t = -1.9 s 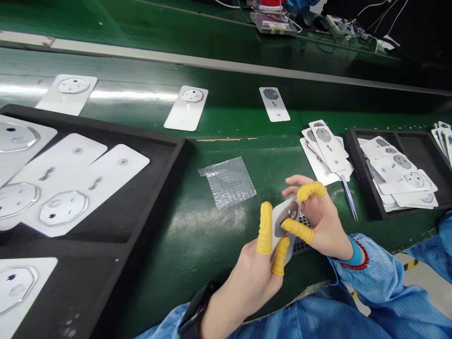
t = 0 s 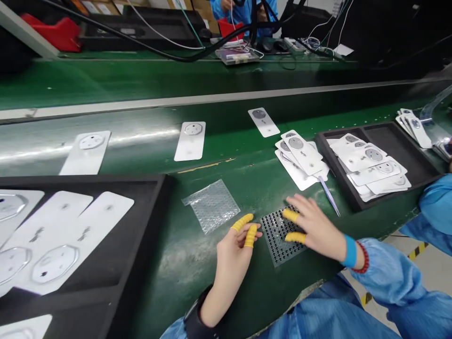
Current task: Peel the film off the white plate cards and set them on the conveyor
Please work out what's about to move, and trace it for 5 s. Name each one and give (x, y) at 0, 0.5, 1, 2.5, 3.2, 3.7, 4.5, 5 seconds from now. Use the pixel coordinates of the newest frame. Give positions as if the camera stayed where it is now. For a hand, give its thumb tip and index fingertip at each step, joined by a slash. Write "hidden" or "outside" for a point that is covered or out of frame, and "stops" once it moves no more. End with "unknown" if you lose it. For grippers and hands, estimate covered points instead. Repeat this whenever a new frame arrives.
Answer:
clear sheet of black dot stickers: (284, 234) (274, 231) (278, 236) hidden (291, 234) stops
white plate card: (263, 121) (263, 121) (263, 121) (263, 103) (300, 215) (302, 221) (304, 222) (293, 246)
left hand: (255, 228)/(252, 221) (271, 232)/(261, 214) (269, 234)/(257, 214) (266, 92)/(261, 90) (299, 222)/(293, 199) (298, 232)/(300, 214) (294, 241)/(307, 230) (293, 232)/(276, 213)
right hand: (290, 226)/(287, 208) (281, 238)/(271, 228) (276, 240)/(270, 245) unknown

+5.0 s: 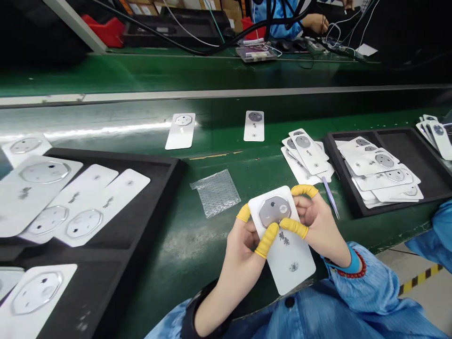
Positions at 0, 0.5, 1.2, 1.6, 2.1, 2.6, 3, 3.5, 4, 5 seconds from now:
clear sheet of black dot stickers: (282, 228) (282, 228) (282, 228) (282, 228) (282, 228) (282, 221) (273, 224) (268, 225) (285, 210) hidden
white plate card: (282, 239) (275, 235) (270, 236) (270, 239) (252, 239) (253, 248) (274, 252) (274, 252) (255, 221) (266, 236)
left hand: (282, 226)/(269, 206) (273, 234)/(268, 212) (266, 230)/(259, 205) (265, 230)/(257, 206) (251, 219)/(241, 208) (251, 217)/(254, 224) (271, 223)/(271, 228) (264, 217)/(265, 222) (245, 218)/(241, 206) (252, 230)/(257, 236)
right hand: (276, 227)/(292, 197) (271, 233)/(282, 196) (264, 230)/(274, 190) (268, 230)/(272, 191) (276, 223)/(272, 193) (296, 217)/(289, 209) (273, 223)/(268, 221) (268, 223)/(267, 223) (272, 213)/(269, 212) (253, 220)/(270, 193)

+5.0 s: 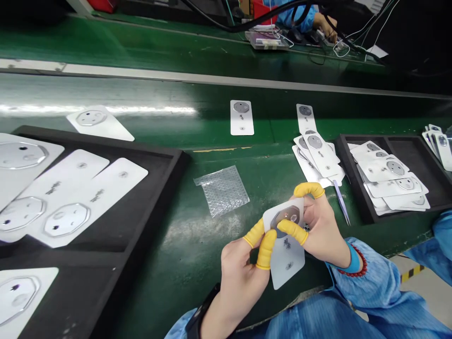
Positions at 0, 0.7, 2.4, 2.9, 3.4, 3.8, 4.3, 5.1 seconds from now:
clear sheet of black dot stickers: hidden hidden (329, 212) (329, 212) (313, 226) (311, 237) (294, 246) (290, 235)
white plate card: (285, 242) (287, 249) (390, 174) stops
white plate card: (306, 119) (306, 119) hidden hidden (330, 89) (276, 200) (276, 222) (256, 209)
left hand: (272, 236)/(280, 244) (279, 232)/(287, 229) unknown
right hand: (277, 226)/(295, 198) (277, 226)/(285, 196) (377, 178)/(385, 164) (328, 204)/(328, 181) (318, 213)/(304, 208) (308, 217)/(300, 205) (288, 223)/(280, 223) (291, 223)/(285, 227)

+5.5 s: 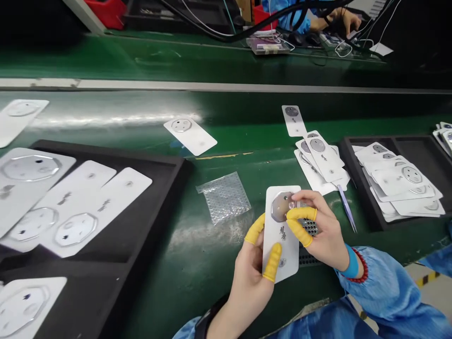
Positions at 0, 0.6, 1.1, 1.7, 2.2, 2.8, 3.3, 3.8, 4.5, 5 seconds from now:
clear sheet of black dot stickers: (308, 241) (308, 241) (308, 241) (308, 241) (308, 241) (308, 241) (308, 241) (308, 241) (287, 249) (299, 251)
white plate card: (281, 233) (284, 237) (288, 244) (288, 245) (286, 246) (277, 255) (256, 247) (244, 244) (236, 235) (271, 261)
white plate card: (295, 121) (295, 121) (295, 121) (295, 121) (295, 121) (295, 121) (318, 120) (335, 96) (319, 164) (319, 164)
left hand: (281, 246)/(272, 217) (281, 261)/(276, 228) (284, 268)/(266, 227) (284, 272)/(272, 230) (283, 265)/(265, 225) (273, 238)/(249, 206) (251, 230)/(222, 201) (234, 224)/(217, 201) (239, 219)/(237, 213) (281, 231)/(280, 232)
right hand: (293, 222)/(290, 222) (294, 219)/(302, 210) (293, 228)/(304, 201) (292, 227)/(300, 204) (290, 227)/(296, 201) (294, 217)/(292, 189) (316, 122)/(321, 120) (329, 115)/(331, 114) (293, 229)/(290, 227) (287, 230)/(282, 215)

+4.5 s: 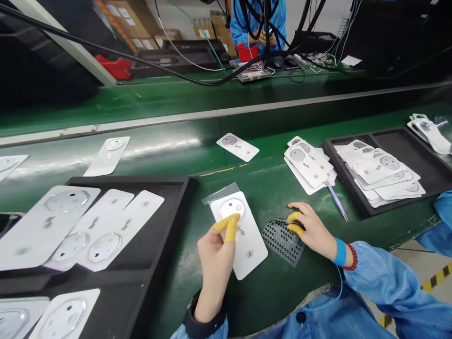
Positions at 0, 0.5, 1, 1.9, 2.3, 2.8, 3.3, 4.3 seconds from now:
clear sheet of black dot stickers: (284, 240) (287, 229) (276, 226) (260, 249) (271, 241) (254, 211) (237, 213) (232, 203)
white plate card: (239, 234) (270, 251) (270, 251) (270, 251) (270, 251) (276, 240) (278, 238) (287, 248)
left hand: (240, 219)/(239, 216) (276, 225)/(277, 227) (273, 228)/(271, 235) (271, 227)/(269, 233) (270, 225)/(269, 224) (274, 241)/(271, 227) (267, 253)/(273, 256) (281, 258)/(284, 261)
right hand: (291, 225)/(288, 224) (281, 223)/(275, 211) (280, 231)/(280, 242) (287, 234)/(278, 240) (300, 221)/(285, 224) (276, 217)/(272, 218) (273, 224)/(270, 221) (275, 229)/(271, 209)

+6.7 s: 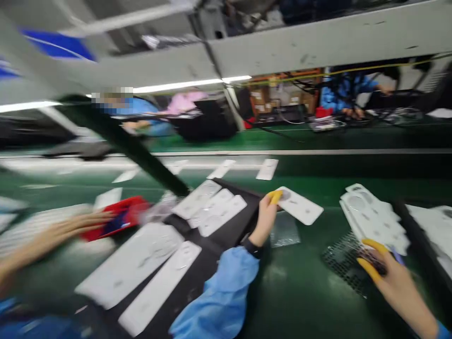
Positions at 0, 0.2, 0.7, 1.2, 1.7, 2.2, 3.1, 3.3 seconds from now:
clear sheet of black dot stickers: hidden (351, 270) (333, 271) (330, 282) (331, 274) (341, 262) (344, 255) (339, 253)
white plate card: (298, 205) (313, 248) (334, 296) (334, 296) (334, 296) (318, 257) (319, 270) (318, 267)
left hand: (286, 192)/(288, 192) (308, 227)/(306, 229) (328, 269)/(328, 276) (323, 267)/(318, 290) (315, 261)/(314, 272) (315, 267)/(297, 229) (317, 277)/(303, 234) (319, 277)/(304, 234)

